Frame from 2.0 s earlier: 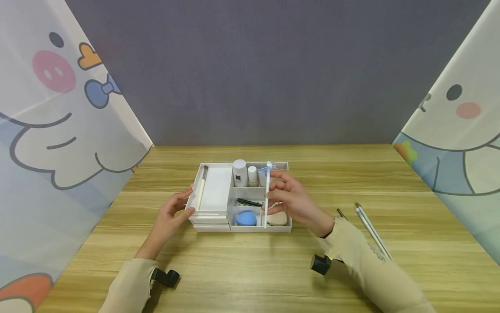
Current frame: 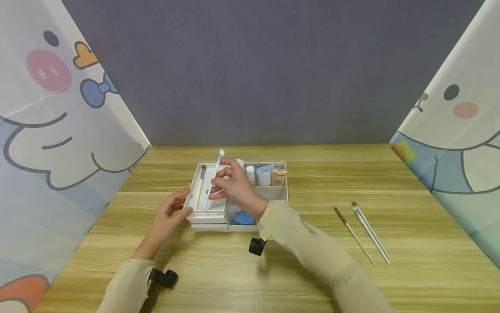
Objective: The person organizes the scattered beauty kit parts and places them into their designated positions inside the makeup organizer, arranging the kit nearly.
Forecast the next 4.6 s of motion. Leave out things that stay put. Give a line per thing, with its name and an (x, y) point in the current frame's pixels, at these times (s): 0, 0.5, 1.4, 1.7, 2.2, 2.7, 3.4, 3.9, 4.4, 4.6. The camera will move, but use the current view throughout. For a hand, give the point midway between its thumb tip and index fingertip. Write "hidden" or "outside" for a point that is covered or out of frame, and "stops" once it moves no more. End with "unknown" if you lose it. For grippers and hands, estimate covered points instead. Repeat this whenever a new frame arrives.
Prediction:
pale blue makeup brush: (213, 180) (210, 181) (208, 189) stops
right hand: (211, 173) (207, 173) (206, 179) (204, 179) (205, 178) (212, 176) (231, 187) (252, 188) (282, 190) (295, 191)

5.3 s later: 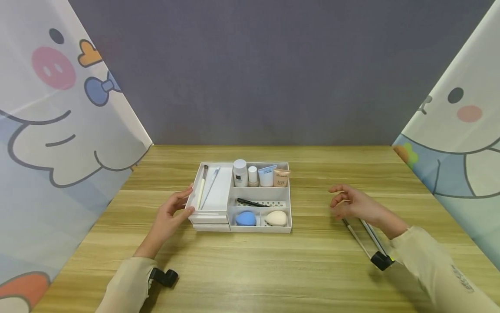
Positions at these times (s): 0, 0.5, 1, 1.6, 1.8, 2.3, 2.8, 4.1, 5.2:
thin beige dark-tipped makeup brush: (358, 238) (358, 238) (358, 239) (356, 238) (356, 238) (354, 234) (346, 228) (310, 211) (283, 201)
right hand: (334, 202) (348, 218) (353, 232) (352, 235) (352, 235) (349, 229) (341, 219) (312, 203) (286, 193)

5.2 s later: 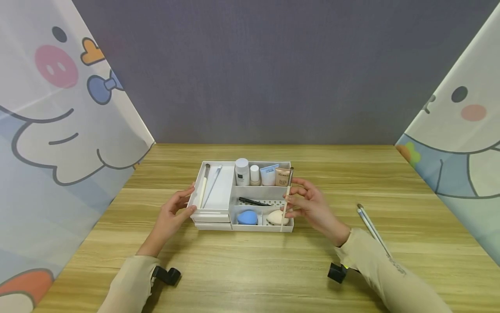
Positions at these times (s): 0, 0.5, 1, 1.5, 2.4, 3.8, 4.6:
thin beige dark-tipped makeup brush: (286, 200) (273, 194) (257, 193) (244, 187) (228, 175) (215, 182) (206, 187)
right hand: (288, 192) (274, 187) (259, 183) (245, 176) (227, 165) (212, 174) (210, 175)

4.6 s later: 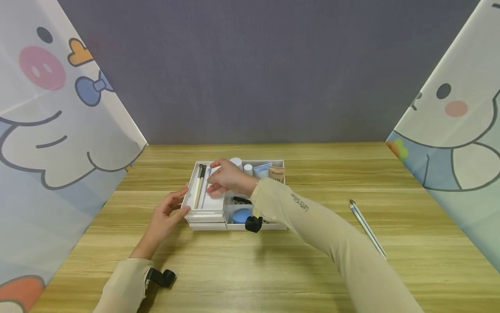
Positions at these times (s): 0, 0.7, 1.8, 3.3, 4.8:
right hand: (204, 176) (207, 174) (242, 186) (311, 189) (364, 220)

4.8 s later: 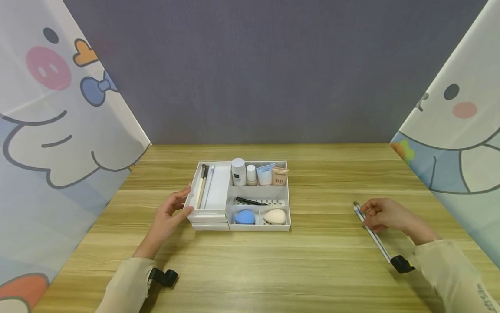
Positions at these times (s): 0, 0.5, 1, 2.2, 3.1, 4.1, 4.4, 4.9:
pale blue makeup brush: (372, 235) (369, 235) (367, 235) (354, 226) (329, 221) (306, 212) (298, 208) (282, 204)
right hand: (368, 222) (366, 228) (363, 230) (347, 214) (330, 210) (308, 201) (300, 198) (282, 193)

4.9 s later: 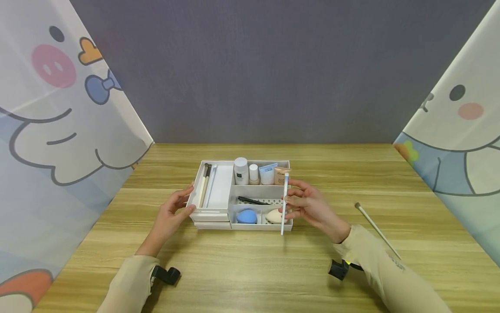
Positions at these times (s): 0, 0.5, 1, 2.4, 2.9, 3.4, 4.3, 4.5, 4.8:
pale blue makeup brush: (284, 204) (268, 201) (255, 197) (223, 178) (216, 179) (216, 181) (212, 188) stops
right hand: (284, 193) (268, 189) (256, 183) (223, 165) (215, 167) (214, 170) stops

